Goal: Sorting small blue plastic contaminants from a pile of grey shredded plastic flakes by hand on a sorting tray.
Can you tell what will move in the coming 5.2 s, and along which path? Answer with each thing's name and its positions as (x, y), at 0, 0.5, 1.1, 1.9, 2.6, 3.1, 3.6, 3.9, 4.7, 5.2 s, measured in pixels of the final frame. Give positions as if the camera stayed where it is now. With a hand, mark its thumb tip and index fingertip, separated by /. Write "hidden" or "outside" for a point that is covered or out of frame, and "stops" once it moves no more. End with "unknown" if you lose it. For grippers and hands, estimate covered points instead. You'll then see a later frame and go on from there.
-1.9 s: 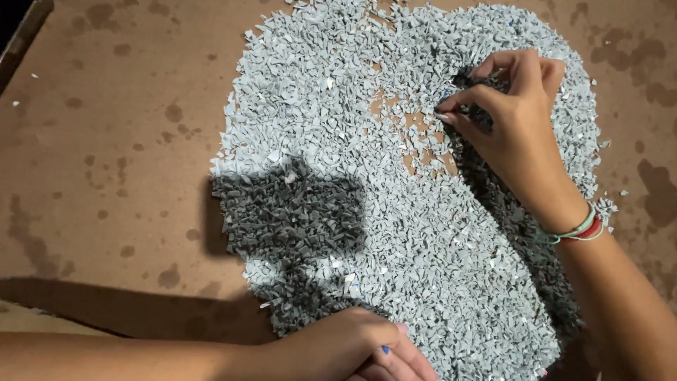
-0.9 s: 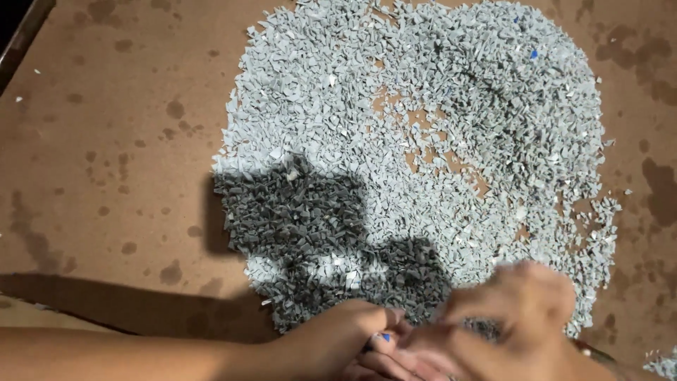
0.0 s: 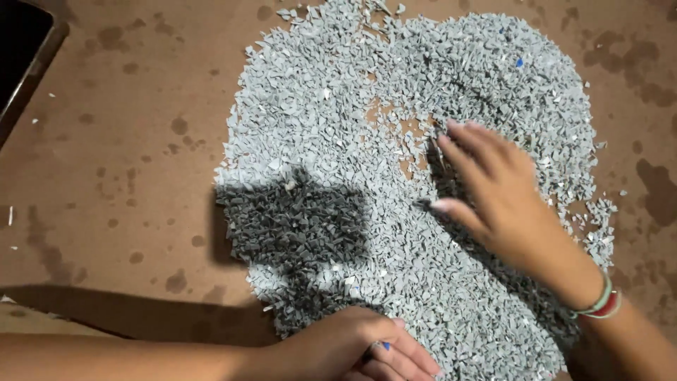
left hand: (408, 348)/(439, 372) (406, 344)/(436, 368) (404, 323)/(432, 365) (400, 331)/(436, 365) (400, 324)/(436, 362) (400, 317)/(430, 355) (399, 321)/(425, 350) (405, 320)/(434, 365) (402, 327)/(435, 366) (404, 325)/(433, 362)
right hand: (437, 206)/(442, 138) (451, 268)/(431, 182) (469, 221)/(459, 161) (457, 163)/(457, 142) (453, 156)/(465, 139) (426, 308)/(444, 301) (414, 347)/(420, 336) (414, 184)/(417, 117) (446, 184)/(438, 142) (432, 107)/(422, 78)

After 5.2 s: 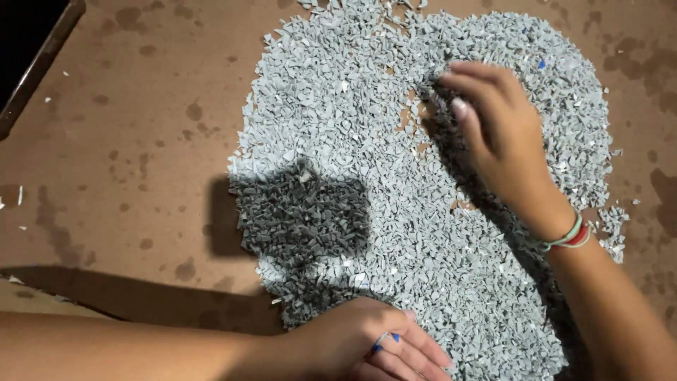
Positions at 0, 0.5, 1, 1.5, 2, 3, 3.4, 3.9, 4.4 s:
left hand: (415, 324)/(443, 363) (415, 333)/(444, 363) (411, 329)/(443, 362) (410, 330)/(441, 363) (410, 324)/(443, 362) (415, 332)/(446, 364) (407, 326)/(442, 359) (408, 316)/(441, 354) (404, 314)/(441, 355)
right hand: (454, 106)/(446, 76) (392, 206)/(384, 121) (435, 312)/(414, 216) (492, 224)/(466, 180) (388, 154)/(401, 78) (417, 210)/(426, 116) (440, 305)/(432, 206) (438, 157)/(442, 136) (435, 150)/(444, 132)

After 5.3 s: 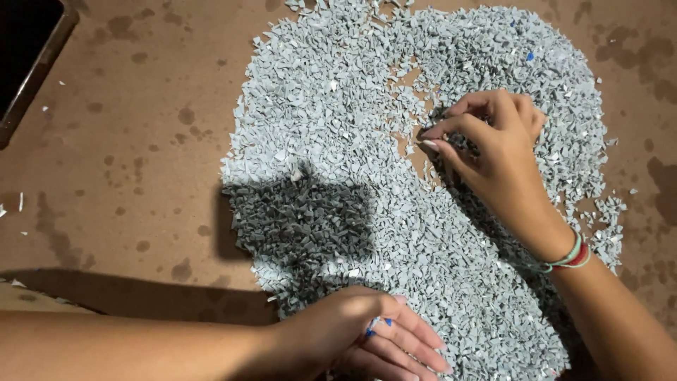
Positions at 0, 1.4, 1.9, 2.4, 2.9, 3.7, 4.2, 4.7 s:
left hand: (404, 315)/(436, 348) (403, 311)/(434, 357) (399, 319)/(435, 357) (414, 300)/(434, 350) (411, 300)/(436, 350) (415, 302)/(437, 353) (414, 298)/(439, 348) (409, 301)/(437, 347)

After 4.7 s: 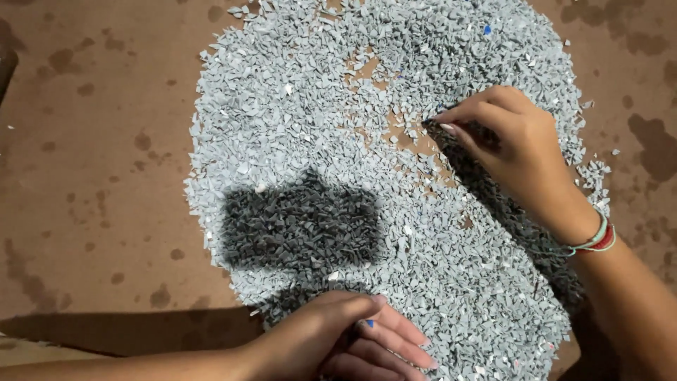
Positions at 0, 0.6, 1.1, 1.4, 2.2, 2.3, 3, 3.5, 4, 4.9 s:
handful of small blue plastic bits: (369, 324) (370, 324) (370, 323) (369, 322) (367, 323) (367, 329) (367, 336) (366, 332) (366, 329) (362, 337)
tiny blue plastic fleck: hidden hidden hidden hidden (417, 122) (417, 122) (419, 124) (420, 125) (418, 124) (432, 138)
left hand: (387, 300)/(421, 343) (389, 300)/(423, 343) (386, 307)/(424, 344) (385, 306)/(422, 345) (382, 304)/(420, 345) (379, 315)/(415, 344) (386, 329)/(423, 357) (386, 316)/(421, 353) (380, 306)/(420, 347) (384, 316)/(420, 358)
right hand: (448, 133)/(443, 118) (446, 187)/(445, 169) (440, 185)/(438, 169) (438, 185)/(435, 171) (442, 246)/(444, 237) (413, 330)/(435, 320) (437, 124)/(450, 113) (429, 129)/(437, 115) (430, 130)/(436, 118) (441, 144)/(451, 131)

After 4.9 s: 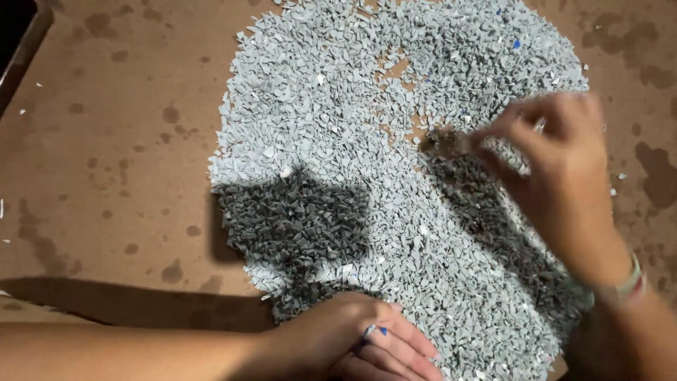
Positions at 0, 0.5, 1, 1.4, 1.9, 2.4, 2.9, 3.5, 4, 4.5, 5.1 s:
handful of small blue plastic bits: (377, 332) (378, 328) (378, 328) (377, 327) (377, 328) hidden hidden (373, 325) (376, 323) (380, 315) (380, 312)
left hand: (401, 313)/(432, 357) (400, 304)/(433, 353) (401, 301)/(434, 352) (401, 308)/(434, 351) (401, 314)/(435, 352) (397, 298)/(434, 341) (425, 330)/(397, 323) (410, 293)/(439, 349) (415, 293)/(435, 351) (405, 290)/(434, 343) (402, 286)/(433, 342)
right hand: (470, 152)/(484, 140) (467, 119)/(478, 103) (472, 119)/(486, 107) (473, 121)/(486, 107) (472, 122)/(484, 108) (469, 164)/(489, 144) (518, 240)/(500, 245) (512, 254)/(500, 269) (529, 228)/(525, 226) (457, 250)/(445, 221) (474, 238)/(474, 225)

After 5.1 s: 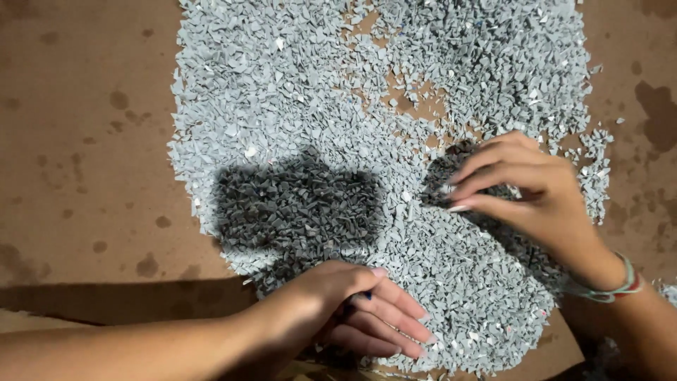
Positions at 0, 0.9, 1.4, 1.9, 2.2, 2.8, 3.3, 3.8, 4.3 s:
pile of grey plastic flakes: (383, 153) (383, 153) (383, 153) (383, 153) (387, 140) (383, 140) stops
left hand: (384, 270)/(421, 323) (382, 276)/(417, 323) (385, 300)/(395, 331) (394, 295)/(420, 329) (396, 299)/(420, 322) (384, 298)/(421, 326) (381, 295)/(418, 321) (384, 285)/(417, 319) (385, 276)/(417, 319)
right hand: (459, 211)/(457, 197) (471, 289)/(477, 283) (397, 346)/(366, 336) (479, 137)/(453, 106) (391, 131)/(394, 38) (417, 203)/(371, 106) (442, 73)/(445, 51) (443, 72)/(453, 56) (446, 78)/(453, 69)

